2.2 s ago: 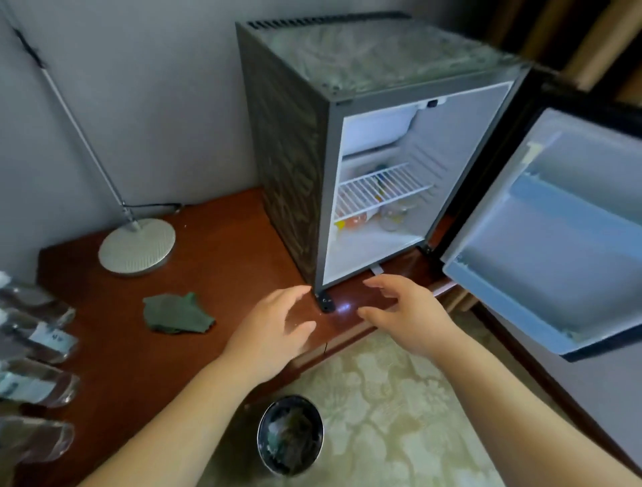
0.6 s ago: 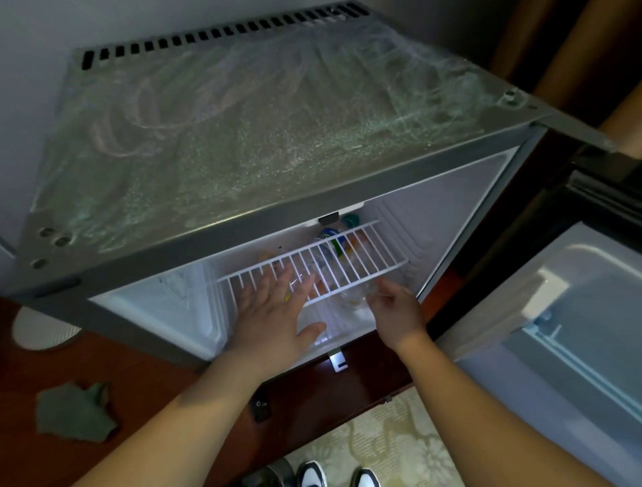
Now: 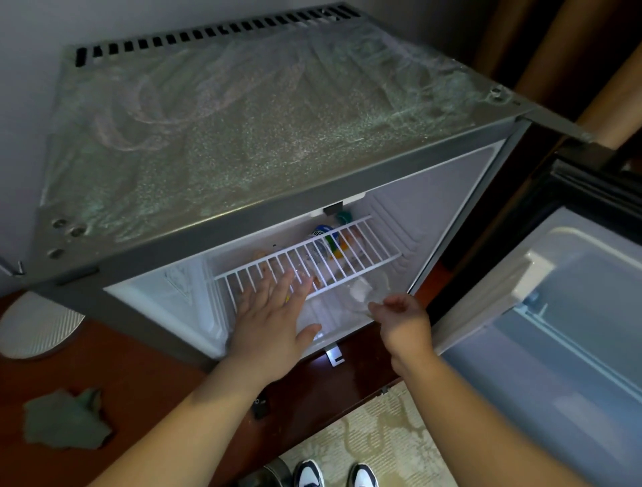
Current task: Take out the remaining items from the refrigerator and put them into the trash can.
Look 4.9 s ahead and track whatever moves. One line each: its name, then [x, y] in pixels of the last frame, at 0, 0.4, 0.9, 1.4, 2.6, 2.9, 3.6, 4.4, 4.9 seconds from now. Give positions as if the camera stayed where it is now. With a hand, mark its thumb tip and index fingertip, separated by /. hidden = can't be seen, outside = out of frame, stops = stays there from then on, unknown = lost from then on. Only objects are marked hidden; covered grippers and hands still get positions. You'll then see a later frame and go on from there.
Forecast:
clear plastic cup: [362, 291] [351, 331] [305, 443] outside hidden hidden hidden hidden hidden
left hand: [318, 320]/[306, 272] [329, 360]/[320, 309] outside/[280, 422] outside outside/[227, 439] [293, 388]/[286, 338] [305, 347]/[299, 314] [296, 279]/[289, 254] [300, 279]/[296, 255]
right hand: [369, 303]/[383, 302] [375, 349]/[372, 323] [326, 428]/[315, 418] outside [285, 464]/[297, 422] [330, 358]/[335, 329] [329, 310]/[335, 289] [320, 288]/[300, 282] [320, 273]/[295, 271]

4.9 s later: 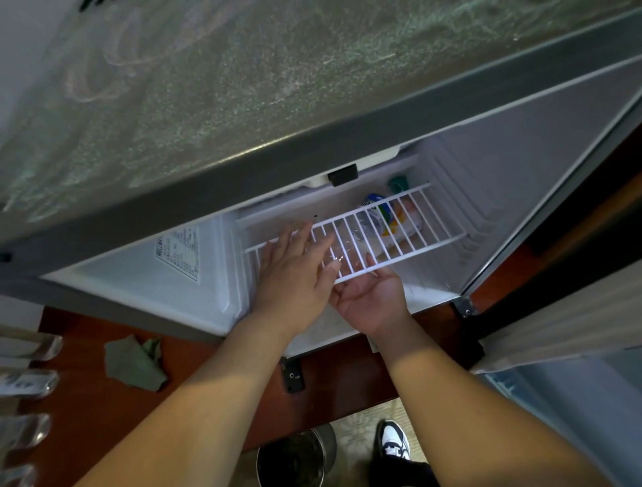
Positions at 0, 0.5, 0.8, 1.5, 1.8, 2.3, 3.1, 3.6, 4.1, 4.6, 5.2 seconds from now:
green-capped plastic bottle: [373, 223] [395, 256] [371, 357] outside outside outside hidden hidden hidden hidden hidden
yellow-capped juice bottle: [371, 241] [371, 241] [371, 241] [371, 241] [371, 241] [371, 241] [371, 241] [371, 241] [379, 267] [381, 288] [298, 401]
left hand: [334, 260]/[332, 231] [336, 281]/[332, 244] [320, 375]/[321, 321] outside outside outside [339, 340]/[323, 297] [358, 290]/[341, 264] [361, 299]/[343, 284] [344, 329]/[339, 319] [191, 469]/[190, 456]
right hand: [361, 252]/[334, 248] [407, 275]/[388, 281] [379, 376]/[393, 353] outside outside outside/[247, 486] [375, 328]/[391, 292] [380, 310]/[392, 281] [398, 296]/[408, 275] [388, 318]/[400, 270] outside/[259, 420]

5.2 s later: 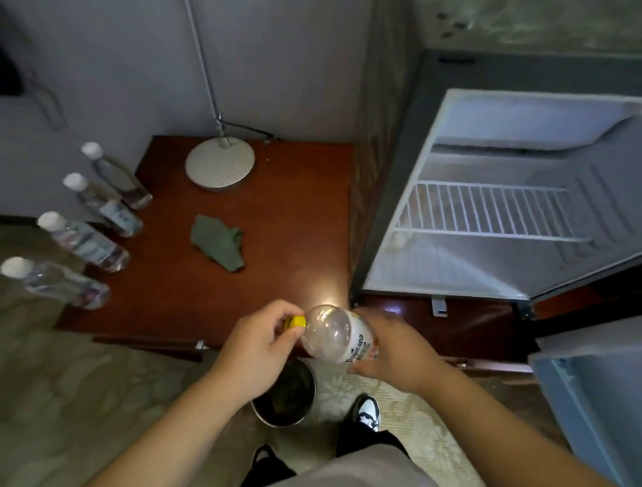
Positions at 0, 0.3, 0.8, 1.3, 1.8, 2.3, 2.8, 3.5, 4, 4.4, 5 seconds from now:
yellow-capped juice bottle: [336, 334] [285, 358] [280, 377] [286, 405] stops
crumpled clear plastic bag: [402, 231] [402, 231] [402, 231] [402, 231] [402, 231] [406, 219] [438, 282] [450, 299] [439, 312] [386, 318] [262, 368]
left hand: [300, 328]/[304, 317] [218, 370]/[222, 357] [218, 391]/[222, 354] [310, 356]/[317, 318] [428, 288]/[432, 252] [438, 253]/[438, 217] [435, 293]/[441, 260] [427, 298]/[428, 271] [417, 317]/[426, 287] [370, 331]/[372, 297] [244, 391]/[247, 351]
right hand: [349, 373]/[349, 319] [269, 411]/[275, 357] [255, 406]/[272, 353] [361, 364]/[381, 327] [437, 297]/[451, 269] [389, 238]/[400, 235] [459, 300]/[469, 286] [467, 292]/[486, 272] [449, 310]/[456, 288] [397, 310]/[400, 290] [262, 368]/[281, 339]

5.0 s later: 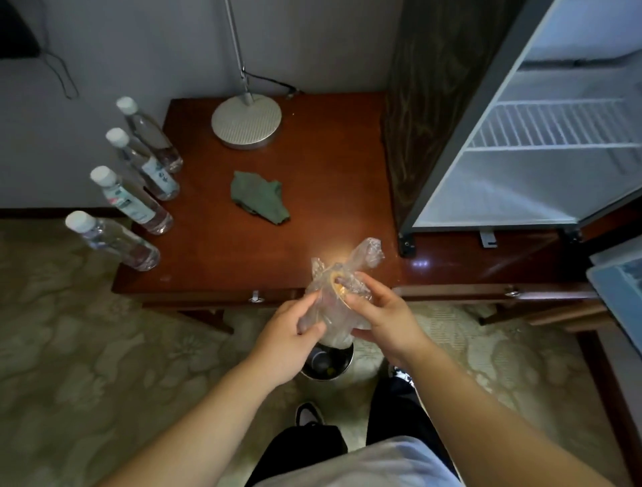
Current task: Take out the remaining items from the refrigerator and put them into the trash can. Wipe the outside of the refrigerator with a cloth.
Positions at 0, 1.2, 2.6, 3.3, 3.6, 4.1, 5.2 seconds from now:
crumpled clear plastic bag: [336, 299] [325, 340] [325, 340] [325, 340] [325, 340] [325, 340] hidden
mini refrigerator door: [622, 291] [622, 291] outside outside [641, 136] stops
green cloth: [259, 196] [259, 196] [259, 196] [259, 196] [259, 196] [259, 196] [542, 88]
left hand: [322, 321]/[317, 286] [356, 326]/[359, 291] unknown
right hand: [343, 294]/[350, 272] [396, 313]/[409, 293] unknown

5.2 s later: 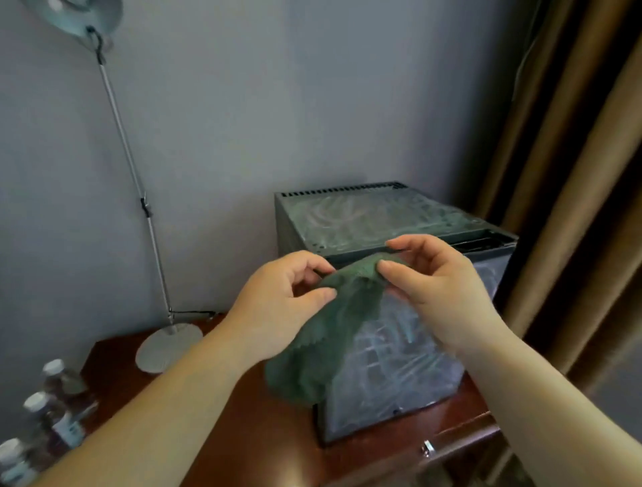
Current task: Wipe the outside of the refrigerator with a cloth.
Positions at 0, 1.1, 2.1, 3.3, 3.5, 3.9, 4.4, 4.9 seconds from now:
green cloth: [326, 331] [357, 268] [422, 262] [462, 251] [422, 253] [360, 262] [360, 260] [432, 244]
left hand: [334, 292]/[336, 278] [312, 244]/[316, 218] [394, 246]/[397, 230] [437, 235]/[430, 226] [393, 237]/[386, 231] [311, 247]/[318, 237] [334, 244]/[337, 228] [420, 237]/[416, 219]
right hand: [379, 268]/[387, 250] [343, 254]/[331, 209] [422, 239]/[406, 201] [465, 225]/[437, 198] [424, 227]/[390, 202] [351, 237]/[318, 207] [367, 234]/[344, 210] [457, 224]/[422, 200]

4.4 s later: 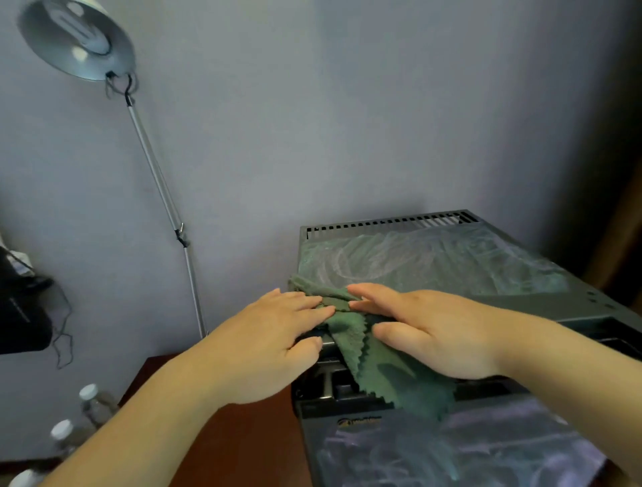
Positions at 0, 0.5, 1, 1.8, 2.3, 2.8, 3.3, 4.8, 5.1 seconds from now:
green cloth: [373, 348] [516, 334] [626, 324] [431, 324] [349, 323] [445, 313] [565, 295] [343, 297] [360, 292]
left hand: [322, 333]/[339, 301] [470, 331]/[470, 293] [594, 317]/[580, 286] [382, 320]/[389, 295] [307, 323]/[326, 298] [404, 315]/[411, 286] [542, 309]/[529, 277] [327, 317]/[323, 280] [349, 309]/[342, 277]
right hand: [372, 325]/[344, 280] [542, 321]/[480, 267] outside/[592, 270] [444, 303]/[394, 269] [346, 303]/[319, 271] [455, 301]/[419, 260] [588, 312]/[540, 261] [333, 297]/[321, 278] [365, 292]/[348, 275]

